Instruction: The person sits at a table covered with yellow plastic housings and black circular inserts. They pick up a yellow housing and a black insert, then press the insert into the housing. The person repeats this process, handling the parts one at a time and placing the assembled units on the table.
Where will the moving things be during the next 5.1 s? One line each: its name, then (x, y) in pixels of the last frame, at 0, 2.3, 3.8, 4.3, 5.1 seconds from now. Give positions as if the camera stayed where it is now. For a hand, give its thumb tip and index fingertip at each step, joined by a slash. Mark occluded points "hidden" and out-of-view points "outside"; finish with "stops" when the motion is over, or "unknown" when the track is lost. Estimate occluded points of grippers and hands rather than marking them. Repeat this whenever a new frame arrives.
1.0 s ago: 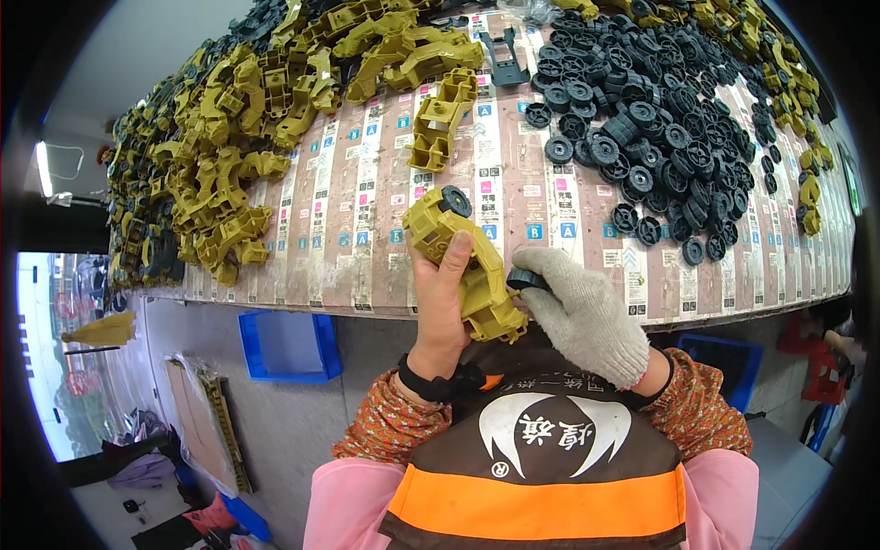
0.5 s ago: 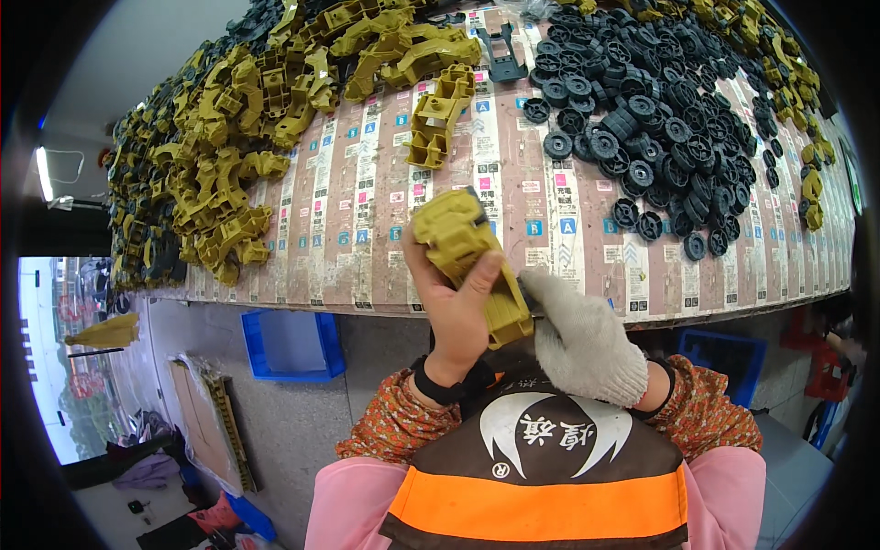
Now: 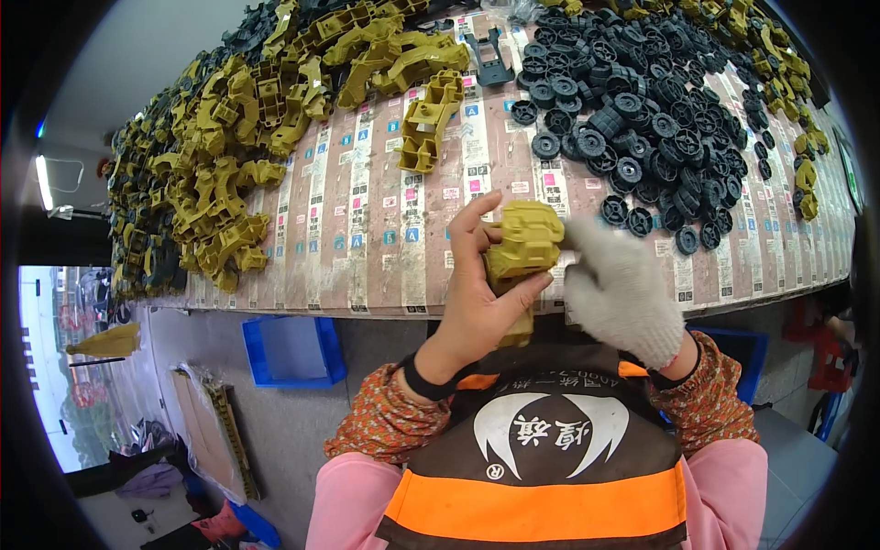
yellow plastic toy car housing: (520, 268) (544, 294) (487, 257) (497, 256) outside
black plastic wheel: hidden (587, 259) (488, 199) hidden hidden
left hand: (546, 282)/(498, 199) (568, 301)/(542, 229) (492, 226)/(449, 197) (544, 249)/(439, 205) (355, 198)/(348, 178)
right hand: (569, 271)/(557, 233) (604, 263)/(598, 245) (565, 308)/(553, 269) (539, 322)/(549, 249) outside

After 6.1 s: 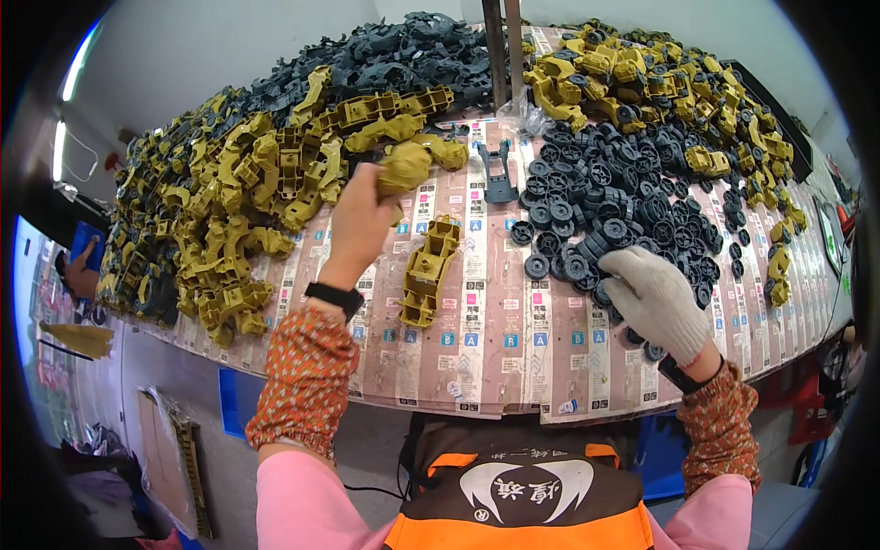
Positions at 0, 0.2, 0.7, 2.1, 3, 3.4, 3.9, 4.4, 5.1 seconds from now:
yellow plastic toy car housing: (401, 170) (369, 240) (460, 387) (463, 384) (510, 399) (517, 396) (523, 398) (505, 390) (502, 384)
black plastic wheel: hidden hidden hidden (546, 351) (547, 350) (549, 368) (534, 354) (521, 341) (513, 331)
left hand: (393, 197)/(384, 178) (371, 229)/(364, 206) (466, 385)/(464, 355) (451, 363)/(473, 354) (523, 394)/(500, 348) (531, 404)/(510, 357) (536, 393)/(526, 360) (512, 373)/(508, 355) (502, 360)/(509, 349)
right hand: (613, 281)/(610, 266) (566, 238)/(566, 228) (521, 201)/(516, 192) (558, 362)/(552, 348) (551, 369)/(551, 338) (555, 389)/(552, 356) (617, 339)/(617, 328) (625, 317)/(625, 298) (578, 325)/(579, 310)

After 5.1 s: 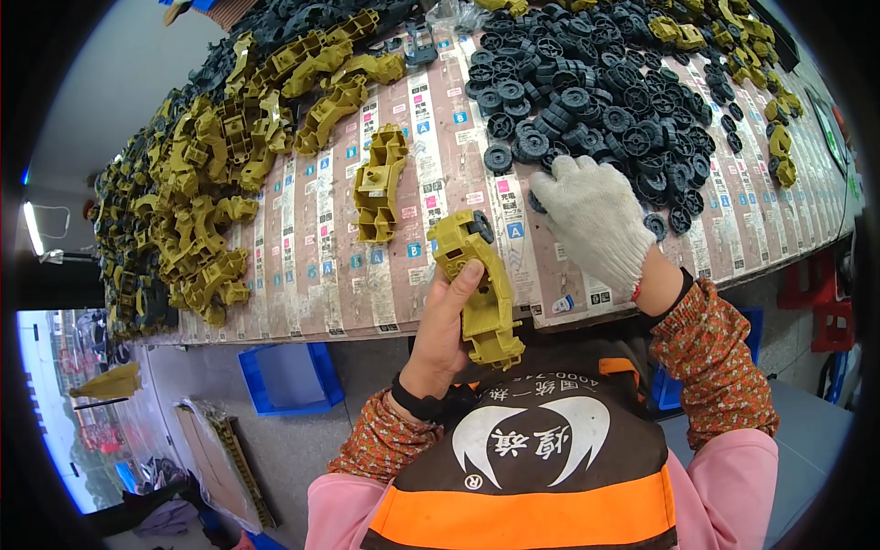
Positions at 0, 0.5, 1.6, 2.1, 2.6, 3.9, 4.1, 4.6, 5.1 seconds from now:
yellow plastic toy car housing: (478, 289) (454, 282) (460, 282) (484, 282) (536, 329) (538, 313) (539, 311) (559, 305) (517, 296)
black plastic wheel: (481, 227) (439, 217) (451, 217) (489, 217) hidden hidden hidden hidden hidden
black plastic wheel: (539, 199) (527, 268) (523, 300) hidden hidden hidden hidden hidden hidden
black plastic wheel: hidden hidden hidden hidden hidden (575, 265) (576, 268) (558, 259) (541, 250)
left hand: (472, 260)/(483, 249) (424, 253)/(459, 246) (456, 271)/(452, 244) (514, 296)/(460, 245) (517, 317)/(525, 254) (533, 267)/(526, 233) (546, 278)/(529, 238) (583, 323)/(561, 254) (503, 242)/(521, 235)
right hand: (559, 211)/(556, 194) (533, 284)/(529, 258) (540, 325)/(525, 278) (539, 339)/(525, 296) (587, 318)/(578, 276) (586, 278)/(570, 247) (587, 284)/(577, 247) (591, 311)/(587, 268) (638, 220)/(635, 203)

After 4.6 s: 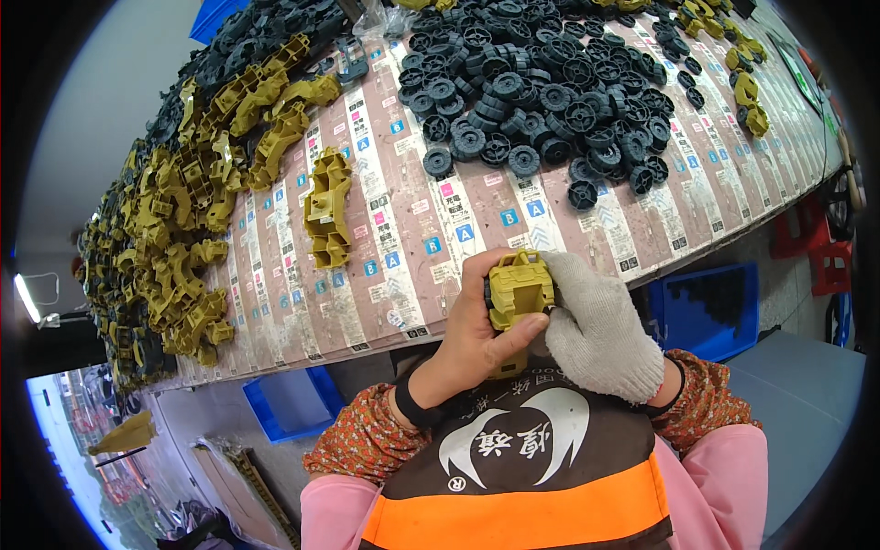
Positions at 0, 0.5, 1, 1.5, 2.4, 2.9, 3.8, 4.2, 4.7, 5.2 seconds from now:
yellow plastic toy car housing: (517, 305) (474, 301) (454, 289) (445, 287) (486, 286) (486, 308) outside hidden hidden hidden
yellow plastic toy car housing: (329, 208) (329, 208) (329, 208) (329, 208) (329, 208) (329, 208) (329, 208) (329, 208) (334, 227) (423, 262)
black plastic wheel: (511, 257) (492, 251) (452, 226) (437, 228) (450, 257) (467, 256) hidden hidden hidden hidden
black plastic wheel: (583, 194) (579, 200) (518, 300) (513, 309) hidden hidden hidden hidden hidden hidden
left hand: (545, 320)/(512, 251) (447, 250)/(472, 237) (395, 242)/(452, 239) (388, 260)/(421, 240) (510, 278)/(459, 210) (478, 278)/(470, 216) (345, 295)/(347, 270) (326, 206)/(297, 185) (310, 217)/(326, 180) (404, 238)/(434, 211)
right hand: (552, 307)/(540, 263) (595, 200)/(589, 182) (524, 313)/(516, 286) (526, 329)/(517, 292) (554, 274)/(540, 218) (508, 296)/(486, 218) outside (548, 96)/(530, 76) (637, 154)/(630, 141) (652, 189)/(651, 163)

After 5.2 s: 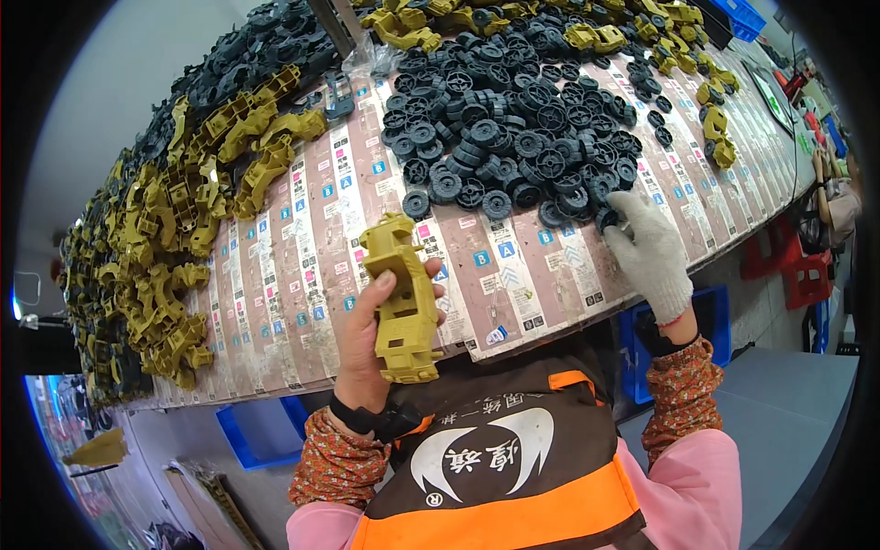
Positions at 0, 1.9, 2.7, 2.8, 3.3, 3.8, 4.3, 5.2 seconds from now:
yellow plastic toy car housing: (401, 298) (480, 331) (478, 321) (475, 319) (447, 312) (435, 312) (475, 315) (468, 300)
black plastic wheel: (609, 220) (509, 293) (501, 278) (497, 276) (450, 255) (433, 258) hidden hidden
black plastic wheel: hidden (613, 228) (613, 222) (612, 223) (524, 320) (500, 342) hidden hidden
left hand: (385, 276)/(412, 251) (502, 326)/(472, 282) (484, 292)/(476, 267) (474, 288)/(470, 265) (439, 282)/(440, 267) (440, 289)/(411, 264) (504, 326)/(449, 263) (446, 277)/(450, 241)
right hand: (617, 227)/(617, 203) (517, 317)/(510, 281) (621, 228)/(619, 209) (621, 226)/(620, 206) (523, 325)/(520, 308) (515, 357)/(504, 327) (524, 361)/(512, 340) (573, 302)/(573, 280)

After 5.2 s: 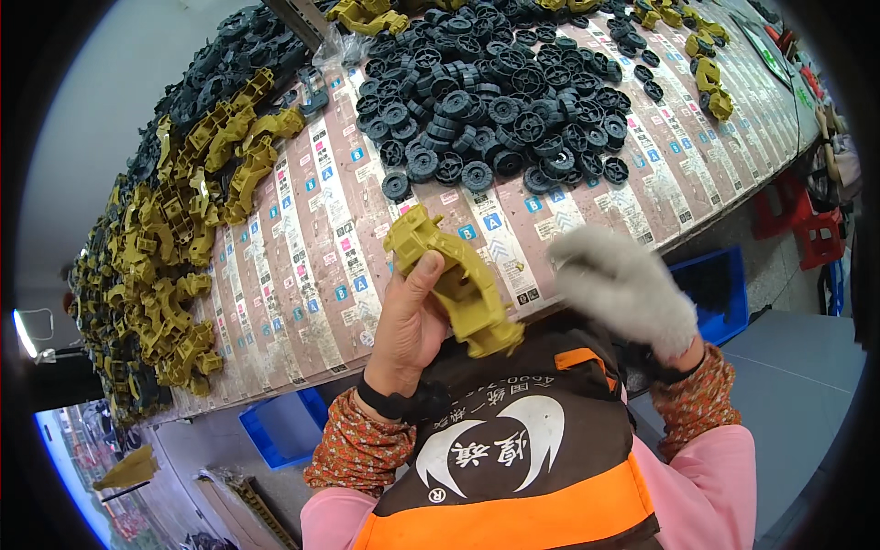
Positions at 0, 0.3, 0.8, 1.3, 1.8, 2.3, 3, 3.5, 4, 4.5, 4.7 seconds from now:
yellow plastic toy car housing: (454, 279) (444, 301) (462, 315) (470, 312) (493, 308) (452, 311) (423, 296) (422, 297) (427, 314) (428, 148) outside
black plastic wheel: (615, 170) (615, 167) (538, 233) (494, 257) (480, 257) (466, 256) (406, 232) (405, 236) (411, 260) (359, 148) outside
black plastic wheel: hidden hidden hidden hidden hidden (592, 165) (486, 309) (485, 313) (485, 243) (483, 168) outside
left hand: (425, 257)/(431, 220) (427, 265)/(432, 239) (459, 282)/(452, 247) (494, 300)/(444, 237) (513, 319)/(480, 248) (465, 287)/(423, 231) (415, 262)/(369, 228) (429, 273)/(353, 234) (463, 316)/(344, 294) (344, 261)/(316, 222) (303, 289)/(292, 271)
right hand: (566, 272)/(564, 248) (616, 172)/(629, 164) (547, 237)/(544, 215) (507, 278)/(498, 245) (534, 279)/(524, 261) (592, 164)/(606, 158) (493, 322)/(480, 298) (502, 327)/(482, 299) (487, 358)/(480, 297) (484, 134)/(485, 145) outside

